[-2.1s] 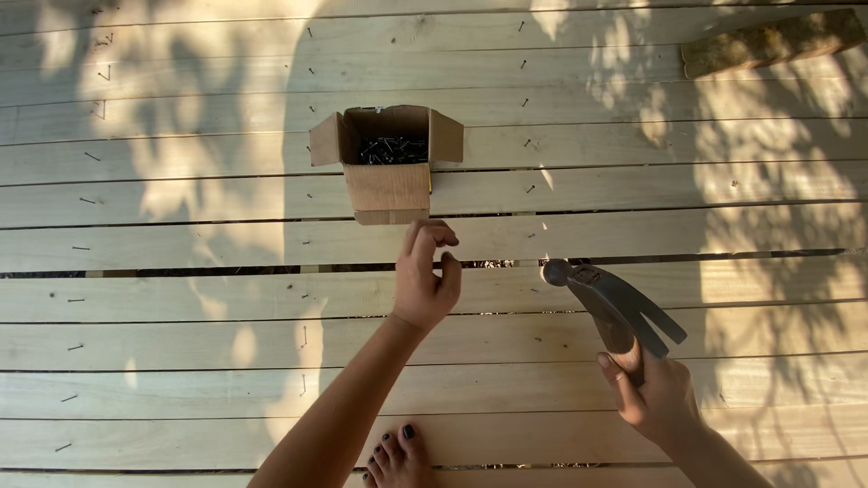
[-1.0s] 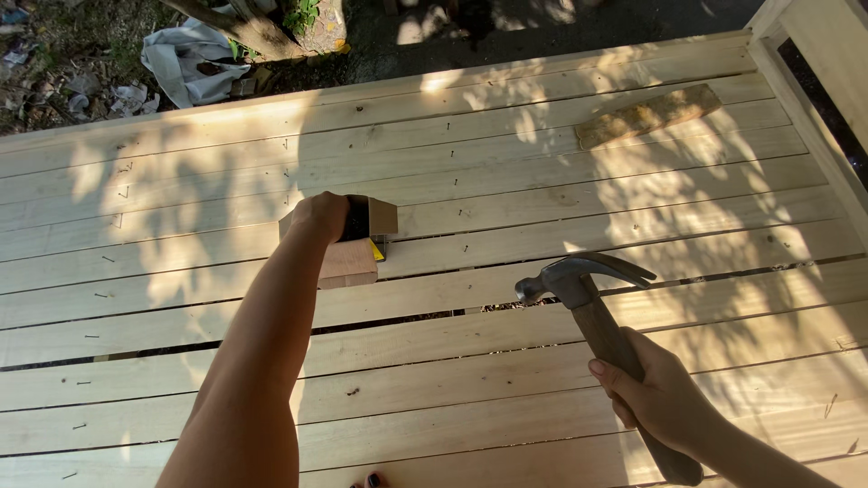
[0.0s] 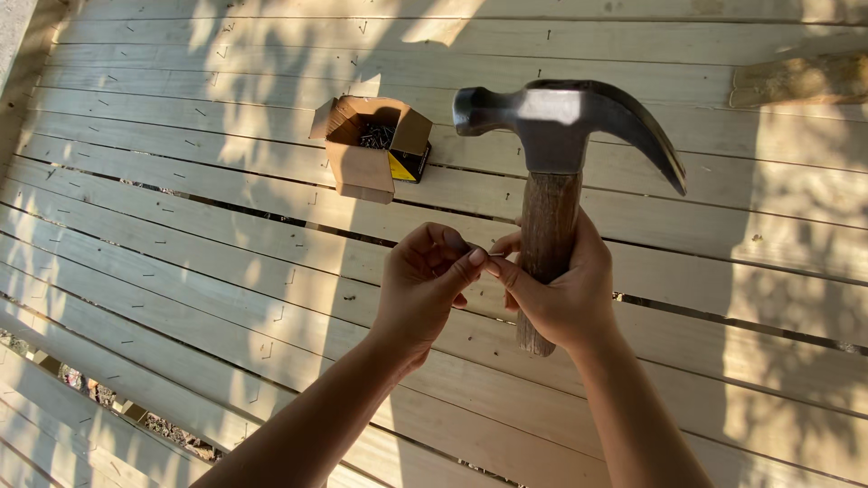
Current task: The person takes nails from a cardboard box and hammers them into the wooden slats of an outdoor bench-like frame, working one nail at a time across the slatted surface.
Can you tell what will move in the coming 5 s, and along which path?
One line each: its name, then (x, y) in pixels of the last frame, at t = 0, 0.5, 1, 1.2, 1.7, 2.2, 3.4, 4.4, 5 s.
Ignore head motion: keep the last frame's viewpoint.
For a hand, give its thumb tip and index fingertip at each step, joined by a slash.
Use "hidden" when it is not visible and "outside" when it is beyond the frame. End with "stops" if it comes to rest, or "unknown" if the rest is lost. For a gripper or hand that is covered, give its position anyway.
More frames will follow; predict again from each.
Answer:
claw hammer with wooden handle: (552, 190) (545, 302) (573, 389) (570, 389) (559, 392) (556, 393) (528, 458) (554, 328) (549, 345)
open cardboard box of nails: (372, 144) (372, 144) (372, 144) (372, 144) (372, 144) (372, 144) (372, 144) (364, 136) (390, 292)
small dark nail: (491, 256) (423, 349) (444, 363) (459, 374) (464, 380) (463, 384) hidden hidden hidden
left hand: (483, 250)/(467, 252) (426, 350)/(428, 346) (447, 363)/(447, 360) (462, 375)/(460, 369) (466, 377)/(462, 374) (464, 381)/(460, 376) (435, 367)/(433, 351) (384, 154)/(388, 128) (407, 259)/(404, 260)
right hand: (493, 260)/(526, 219) (511, 337)/(530, 335) (554, 420)/(557, 424) (550, 417)/(555, 423) (542, 422)/(549, 426) (537, 422)/(544, 427) (508, 475)/(530, 444) (532, 368)/(544, 373) (529, 383)/(541, 385)

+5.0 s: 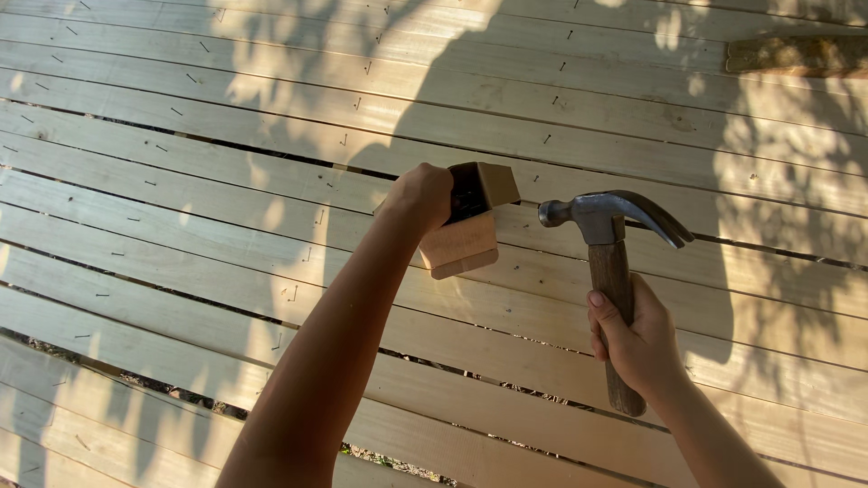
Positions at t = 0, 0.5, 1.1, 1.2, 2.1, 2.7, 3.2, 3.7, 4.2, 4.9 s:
claw hammer with wooden handle: (608, 260) (589, 294) (605, 294) (606, 299) (595, 353) (592, 400) (591, 417) (558, 362) (581, 304) (593, 354)
small dark nail: hidden hidden hidden (448, 280) (497, 357) stops
left hand: (447, 205)/(442, 207) (435, 193)/(441, 194) (448, 216)/(452, 203) (459, 273)/(461, 267) (492, 351)/(494, 351) (503, 359)/(499, 354) (469, 358)/(472, 329) (455, 336)/(459, 310) (446, 190)/(451, 189) (473, 380)/(469, 377)
right hand: (593, 294)/(596, 300) (578, 327)/(586, 335) (593, 330)/(596, 336) (593, 336)/(596, 341) (588, 388)/(594, 394) (587, 434)/(597, 391) (573, 430)/(582, 399) (552, 392)/(566, 375) (568, 339)/(577, 343) (585, 390)/(592, 387)

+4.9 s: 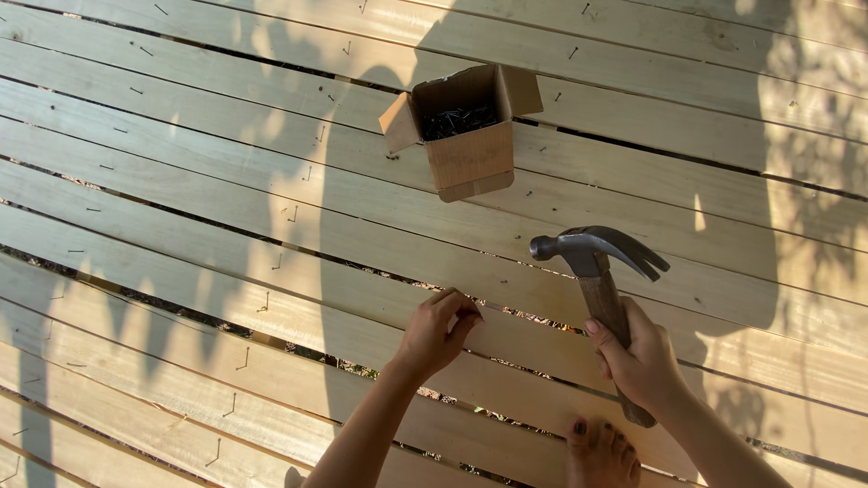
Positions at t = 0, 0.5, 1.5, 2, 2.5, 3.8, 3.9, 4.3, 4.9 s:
claw hammer with wooden handle: (599, 289) (585, 324) (583, 338) (574, 356) (572, 385) (562, 347) (578, 319) (583, 196) (548, 160)
small dark nail: (480, 319) (476, 335) (478, 335) (478, 333) (469, 331) (449, 334) stops
left hand: (476, 310)/(472, 307) (483, 330)/(481, 328) (490, 336)/(487, 333) (495, 336)/(491, 333) (493, 335)/(490, 333) (443, 318)/(459, 305) (438, 309)/(456, 299) (456, 97)/(466, 81) (431, 119)/(435, 109)
right hand: (588, 322)/(595, 320) (579, 360)/(591, 352) (582, 377)/(590, 344) (578, 392)/(582, 353) (580, 410)/(581, 383) (567, 378)/(576, 349) (576, 354)/(588, 321) (568, 231)/(574, 243) (530, 194)/(533, 204)

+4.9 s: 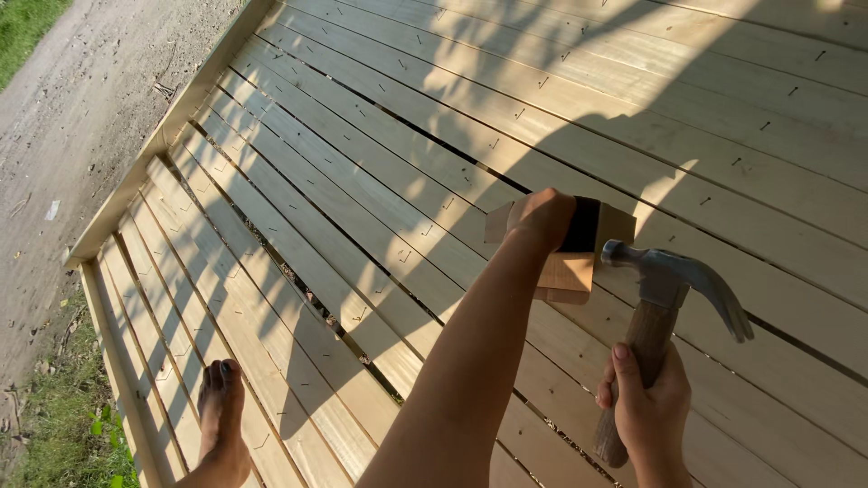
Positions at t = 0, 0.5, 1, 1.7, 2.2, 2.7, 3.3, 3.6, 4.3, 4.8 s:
claw hammer with wooden handle: (654, 319) (718, 355) (753, 456) outside outside outside outside outside outside outside
open cardboard box of nails: (570, 244) (562, 273) (567, 308) (528, 303) (485, 296) stops
small dark nail: hidden hidden hidden hidden hidden hidden hidden (452, 366) (498, 415) (458, 482)
left hand: (554, 229)/(563, 220) (540, 255)/(554, 248) (558, 301)/(571, 303) (496, 343)/(497, 343) (416, 380)/(413, 382) (417, 359)/(412, 362) (440, 353)/(439, 357) (455, 355)/(455, 362) (499, 416)/(506, 414) (463, 477)/(464, 471)
right hand: (620, 345)/(623, 355) (675, 383)/(670, 391) (699, 428)/(699, 439) outside outside outside outside outside outside/(413, 487) outside

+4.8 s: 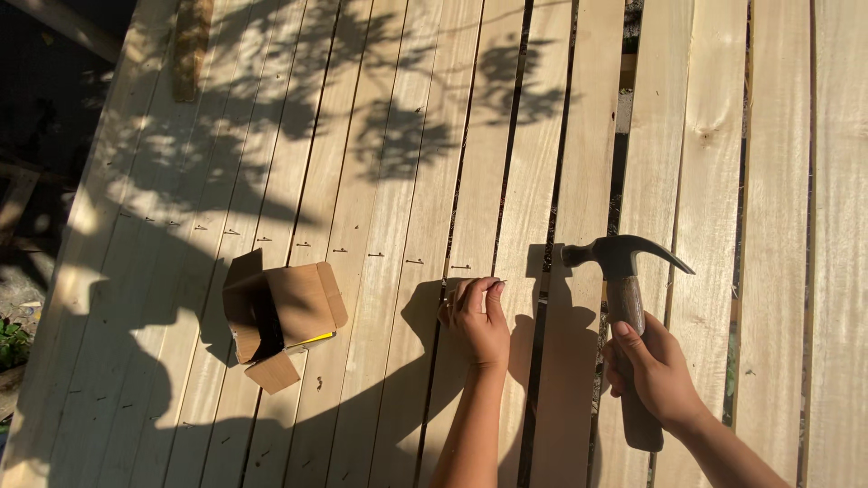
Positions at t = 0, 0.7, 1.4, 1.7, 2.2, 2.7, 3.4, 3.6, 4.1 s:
claw hammer with wooden handle: (624, 294) (651, 308) (647, 305) (619, 307) (597, 303) (576, 295) (719, 292) (749, 308) (714, 313)
open cardboard box of nails: (282, 317) (282, 317) (282, 317) (282, 317) (282, 317) (280, 301) (591, 142) (635, 172) (635, 172)
small dark nail: (502, 282) (518, 287) (520, 283) (525, 283) (527, 281) (509, 271) (509, 271) hidden hidden
left hand: (496, 281)/(494, 283) (517, 283)/(515, 287) (519, 281)/(518, 285) (519, 281)/(518, 280) (521, 278)/(520, 282) (318, 325)/(265, 328) (565, 164)/(559, 170) (599, 156)/(632, 150) (583, 136)/(586, 140)
right hand: (619, 321)/(612, 332) (649, 338)/(644, 342) (641, 332)/(639, 339) (610, 343)/(622, 342) (596, 351)/(612, 334) (579, 335)/(600, 318) (698, 328)/(703, 329) (727, 342)/(728, 353) (695, 342)/(687, 356)

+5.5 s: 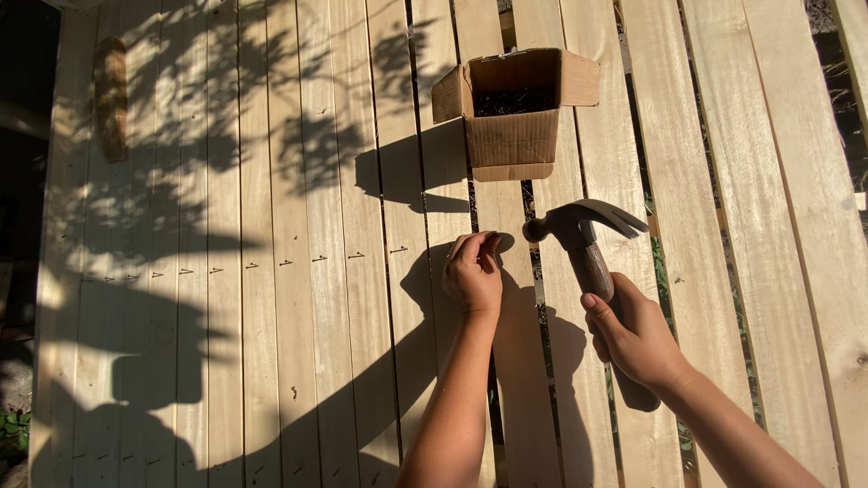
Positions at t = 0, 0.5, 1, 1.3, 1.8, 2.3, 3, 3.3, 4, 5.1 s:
claw hammer with wooden handle: (590, 264) (593, 253) (583, 248) (580, 247) (569, 244) (674, 187) (664, 218) (666, 216) (693, 265) (642, 255)
left hand: (494, 233)/(492, 235) (496, 232)/(498, 234) (509, 232)/(509, 233) (512, 228)/(509, 225) (440, 164)/(434, 150) (478, 107)/(488, 96) (475, 101)/(493, 100) (490, 106)/(517, 102) (557, 227)/(552, 225) (559, 229)/(554, 233)
right hand: (582, 296)/(588, 306) (585, 288)/(596, 291) (583, 290)/(604, 275) (581, 288)/(600, 272) (566, 283)/(582, 256) (654, 228)/(655, 239) (650, 251)/(647, 265) (651, 249)/(648, 261) (683, 284)/(673, 297) (633, 296)/(648, 281)

